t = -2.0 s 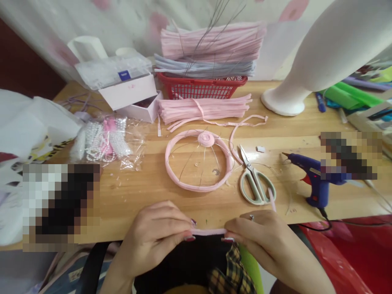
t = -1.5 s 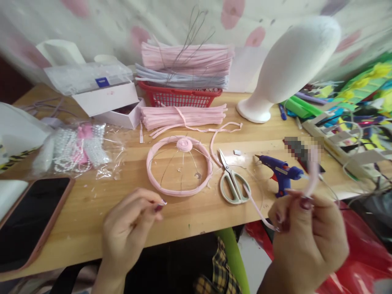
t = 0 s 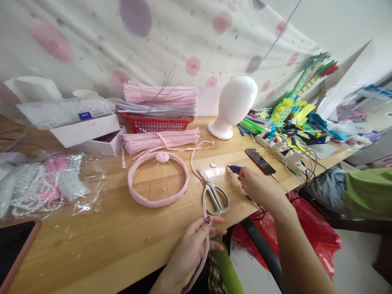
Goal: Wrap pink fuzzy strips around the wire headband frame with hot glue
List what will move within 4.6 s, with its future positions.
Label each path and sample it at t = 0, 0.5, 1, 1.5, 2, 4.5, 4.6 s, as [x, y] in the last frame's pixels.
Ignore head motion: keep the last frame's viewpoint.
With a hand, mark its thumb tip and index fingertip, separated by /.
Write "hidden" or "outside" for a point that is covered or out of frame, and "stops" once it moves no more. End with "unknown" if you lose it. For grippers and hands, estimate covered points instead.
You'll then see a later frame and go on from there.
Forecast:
pink fuzzy strip: [206, 243] [209, 239] [210, 246] [216, 247] [218, 245] [212, 263] [209, 269]
left hand: [215, 217]/[221, 220] [213, 218]/[220, 223] [212, 218]/[220, 221] [216, 220]/[220, 223] [217, 221]/[221, 227] [194, 219]/[203, 240] [191, 221]/[196, 218]
right hand: [235, 176]/[236, 180] [260, 144]/[260, 141] unknown

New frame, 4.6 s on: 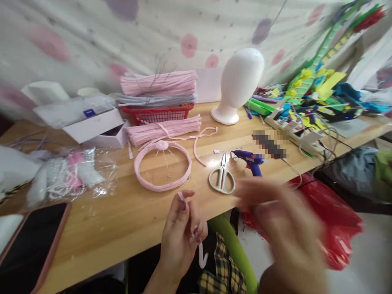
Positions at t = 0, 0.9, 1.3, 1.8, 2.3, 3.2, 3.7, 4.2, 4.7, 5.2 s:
pink wrapped wire headband frame: [162, 165] [162, 165] [162, 165] [160, 167] [175, 184] [118, 189] [129, 261] [154, 288] [156, 292] outside
pink fuzzy strip: [198, 238] [184, 240] [217, 197] [191, 163] [201, 150] [201, 144] [202, 141] stops
left hand: [188, 202]/[194, 199] [132, 209]/[135, 212] [136, 198]/[141, 195] [160, 190]/[160, 197] [161, 209]/[149, 197] [100, 208]/[93, 212] [144, 271]/[145, 243] [165, 293]/[159, 256] [169, 288]/[158, 255] outside/[154, 265]
right hand: [216, 211]/[206, 189] [174, 240]/[182, 256] [202, 201]/[205, 215] [183, 163]/[184, 161] [200, 160]/[205, 175] unknown

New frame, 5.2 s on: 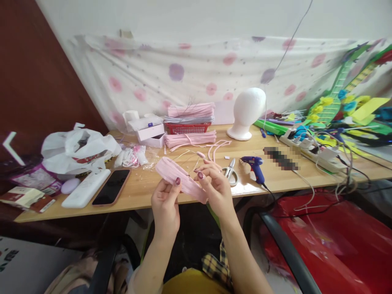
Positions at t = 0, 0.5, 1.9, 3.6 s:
pink wrapped wire headband frame: [181, 178] [183, 169] [188, 148] [183, 148]
left hand: [182, 178]/[179, 174] [186, 177]/[181, 172] [189, 153]/[184, 152] [178, 154]/[177, 158]
right hand: [198, 174]/[196, 183] [195, 179]/[195, 187] [192, 154]/[191, 163] [221, 165]/[222, 178]

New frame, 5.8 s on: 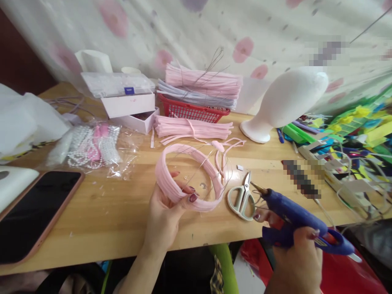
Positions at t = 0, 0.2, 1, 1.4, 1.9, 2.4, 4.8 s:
pink wrapped wire headband frame: [189, 176] [190, 176] [190, 177] [190, 177] [193, 177] [201, 175] [177, 172]
blue hot glue gun: [296, 219] [292, 215] [259, 191] [259, 188] [271, 183] [281, 170] [253, 216]
left hand: [196, 193]/[176, 175] [194, 192]/[176, 173] [203, 199]/[183, 177] [205, 198]/[183, 176] [206, 200]/[186, 179] [211, 196]/[209, 188] [191, 198]/[187, 198]

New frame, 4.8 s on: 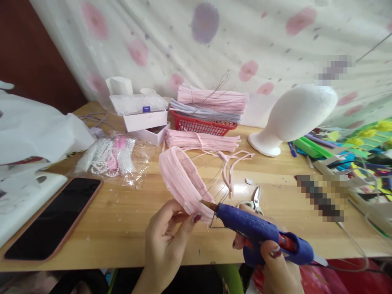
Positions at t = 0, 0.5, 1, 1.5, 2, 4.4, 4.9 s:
pink wrapped wire headband frame: [187, 184] [186, 183] [185, 183] [186, 184] [189, 182] [178, 185] [185, 195]
pink fuzzy strip: [233, 165] [233, 165] [233, 165] [233, 165] [233, 165] [262, 181] [218, 219]
blue hot glue gun: [260, 233] [257, 231] [257, 233] [260, 236] [266, 240] [297, 194] [297, 194]
left hand: [200, 210]/[195, 210] [200, 210]/[194, 211] [198, 211]/[191, 209] [196, 211]/[193, 210] [198, 212]/[197, 210] [165, 200]/[163, 197] [170, 212]/[172, 213]
right hand: [272, 243]/[241, 248] [268, 240]/[240, 246] [268, 245]/[238, 236] [271, 243]/[236, 239] [274, 256]/[240, 240] [268, 180]/[260, 181] [219, 223]/[218, 224]

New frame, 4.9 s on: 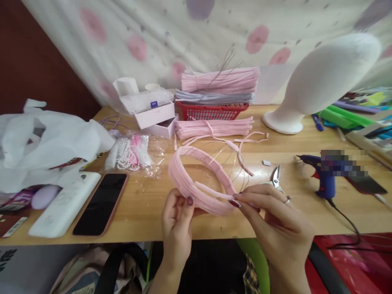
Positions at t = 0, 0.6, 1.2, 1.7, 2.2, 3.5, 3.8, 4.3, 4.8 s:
pink wrapped wire headband frame: [202, 180] [207, 180] [208, 181] [210, 180] [214, 179] [214, 178] [214, 178] [216, 178] [220, 178]
pink fuzzy strip: [236, 199] [239, 206] [241, 208] [246, 209] [245, 204] [243, 203] [245, 205] [245, 206] [254, 199]
left hand: [190, 194]/[192, 196] [200, 198]/[200, 200] [203, 199]/[203, 200] [207, 202]/[208, 204] [218, 200]/[221, 203] [220, 199]/[222, 204] [220, 199]/[220, 197] [222, 201]/[217, 197] [234, 191]/[235, 196]
right hand: [238, 202]/[237, 202] [244, 204]/[242, 208] [245, 206]/[243, 209] [245, 209]/[244, 206] [250, 207]/[234, 201] [242, 210]/[234, 202] [243, 213]/[234, 201] [243, 210]/[234, 203] [258, 203]/[245, 190]

